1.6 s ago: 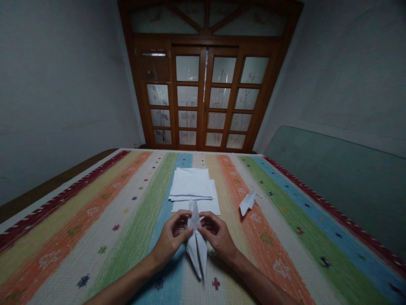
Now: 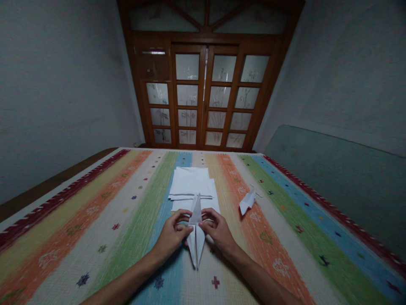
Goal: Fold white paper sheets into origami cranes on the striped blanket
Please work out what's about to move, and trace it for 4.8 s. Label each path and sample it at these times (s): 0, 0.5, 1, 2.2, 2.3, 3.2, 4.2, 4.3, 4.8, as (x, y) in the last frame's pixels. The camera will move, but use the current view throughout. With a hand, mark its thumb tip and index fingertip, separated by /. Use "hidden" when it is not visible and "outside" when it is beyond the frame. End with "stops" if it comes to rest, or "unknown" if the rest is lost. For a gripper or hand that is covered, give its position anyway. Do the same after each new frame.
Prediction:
left hand: (195, 226)/(192, 216) (195, 226)/(194, 220) (194, 225)/(190, 213) (195, 229)/(189, 212) (195, 228)/(189, 212) (192, 227)/(194, 216) (195, 223)/(194, 227) (195, 223)/(193, 225) (193, 222)/(188, 215)
right hand: (197, 224)/(200, 215) (197, 224)/(200, 222) (193, 228)/(196, 219) (196, 226)/(198, 218) (196, 227)/(198, 219) (202, 225)/(198, 216) (199, 222)/(204, 227) stops

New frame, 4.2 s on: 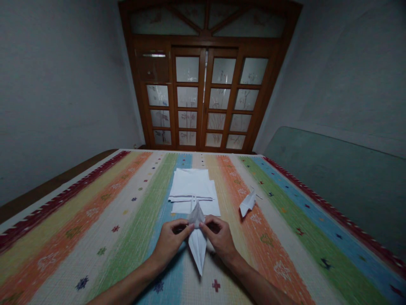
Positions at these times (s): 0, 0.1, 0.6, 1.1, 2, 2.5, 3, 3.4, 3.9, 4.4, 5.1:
white origami crane in progress: (197, 235) (196, 235) (195, 236) (196, 236) (195, 230) (195, 219) (195, 217) (196, 215) (195, 214) (196, 212) (197, 215)
left hand: (196, 225)/(194, 230) (195, 225)/(193, 228) (194, 224)/(188, 217) (194, 225)/(189, 222) (193, 223)/(188, 215) (192, 226)/(194, 224) (191, 224)/(189, 210) (193, 226)/(193, 219) (195, 224)/(194, 223) (196, 223)/(194, 222) (193, 225)/(191, 223)
right hand: (199, 224)/(204, 229) (199, 223)/(205, 227) (199, 223)/(205, 227) (198, 224)/(204, 224) (198, 225)/(199, 219) (201, 224)/(199, 224) (198, 224)/(197, 224) (198, 224)/(199, 222) (199, 223)/(199, 221) (198, 221)/(203, 220) (196, 227)/(197, 222)

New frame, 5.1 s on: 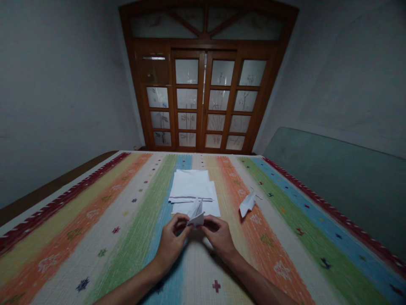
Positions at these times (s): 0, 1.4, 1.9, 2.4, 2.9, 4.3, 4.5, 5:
white origami crane in progress: (197, 216) (196, 223) (197, 230) (198, 232) (199, 232) (198, 230) (196, 224) (194, 225)
left hand: (193, 225)/(191, 224) (198, 235)/(196, 218) (188, 228)/(193, 229) (188, 231)/(194, 229) (194, 232)/(196, 234) (196, 231)/(195, 234) (192, 226)/(195, 220) (194, 229)/(194, 221)
right hand: (196, 227)/(197, 223) (196, 231)/(202, 220) (203, 237)/(205, 225) (200, 242)/(198, 226) (197, 245)/(195, 231) (196, 239)/(199, 225) (197, 232)/(200, 222) (195, 233)/(200, 228)

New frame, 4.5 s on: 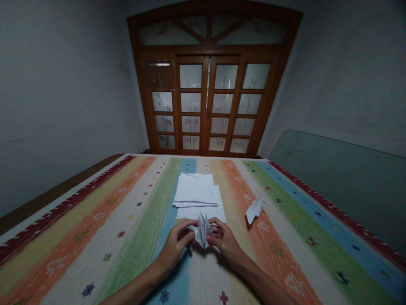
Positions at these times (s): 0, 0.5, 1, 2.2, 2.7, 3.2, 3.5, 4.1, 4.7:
left hand: (198, 233)/(201, 227) (200, 236)/(200, 227) (199, 236)/(196, 224) (203, 243)/(199, 229) (200, 234)/(199, 229) (197, 230)/(192, 224) (195, 228)/(192, 225) (189, 227)/(195, 223) (189, 230)/(193, 232)
right hand: (204, 240)/(206, 229) (201, 240)/(206, 235) (205, 233)/(207, 220) (206, 234)/(203, 236) (207, 231)/(204, 229) (205, 235)/(199, 235) (202, 236)/(200, 222) (204, 244)/(202, 223) (205, 243)/(201, 225)

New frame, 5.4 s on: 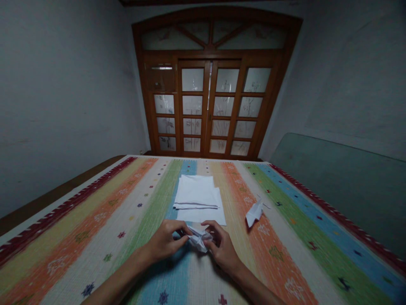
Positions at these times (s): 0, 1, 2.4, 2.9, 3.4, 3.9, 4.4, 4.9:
white origami crane in progress: (199, 240) (199, 237) (198, 235) (199, 236) (200, 228) (198, 233) (200, 235) (199, 237)
left hand: (188, 237)/(191, 239) (192, 231)/(192, 235) (194, 226)/(194, 227) (194, 226)/(192, 225) (204, 240)/(199, 227) (199, 237)/(197, 237) (201, 241)/(197, 240) (201, 242)/(197, 240)
right hand: (203, 243)/(201, 228) (202, 240)/(204, 225) (202, 241)/(202, 230) (202, 240)/(202, 229) (201, 239)/(202, 228) (211, 231)/(208, 220) (212, 233)/(208, 230) (212, 234)/(209, 238)

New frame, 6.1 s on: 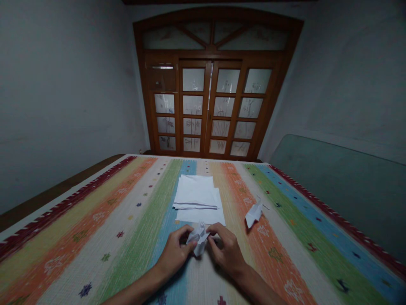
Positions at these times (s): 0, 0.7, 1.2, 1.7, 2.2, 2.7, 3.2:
left hand: (202, 243)/(198, 240) (199, 241)/(198, 238) (195, 235)/(195, 227) (203, 250)/(198, 228) (199, 249)/(195, 224) stops

